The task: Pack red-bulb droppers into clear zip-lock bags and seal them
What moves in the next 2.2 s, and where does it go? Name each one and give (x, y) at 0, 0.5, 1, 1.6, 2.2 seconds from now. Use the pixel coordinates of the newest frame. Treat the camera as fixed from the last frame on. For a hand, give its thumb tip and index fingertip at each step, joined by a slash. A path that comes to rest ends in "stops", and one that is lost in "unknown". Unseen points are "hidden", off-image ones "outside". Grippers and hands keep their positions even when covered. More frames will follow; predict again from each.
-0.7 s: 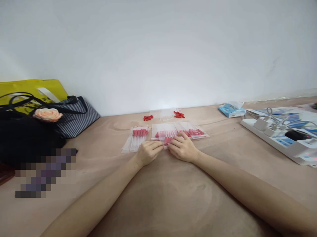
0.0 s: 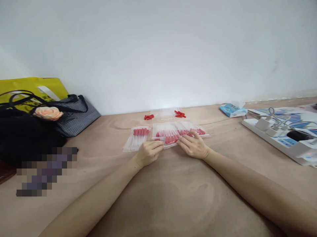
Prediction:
clear zip-lock bag of red-bulb droppers: (171, 140) (172, 140) (157, 133) (150, 133) (150, 133)
clear zip-lock bag of red-bulb droppers: (137, 139) (137, 139) (137, 139) (131, 136) (120, 142)
left hand: (162, 147)/(165, 149) (162, 147)/(164, 148) (150, 136)/(151, 137) (134, 129)/(130, 129) (119, 126)/(119, 123)

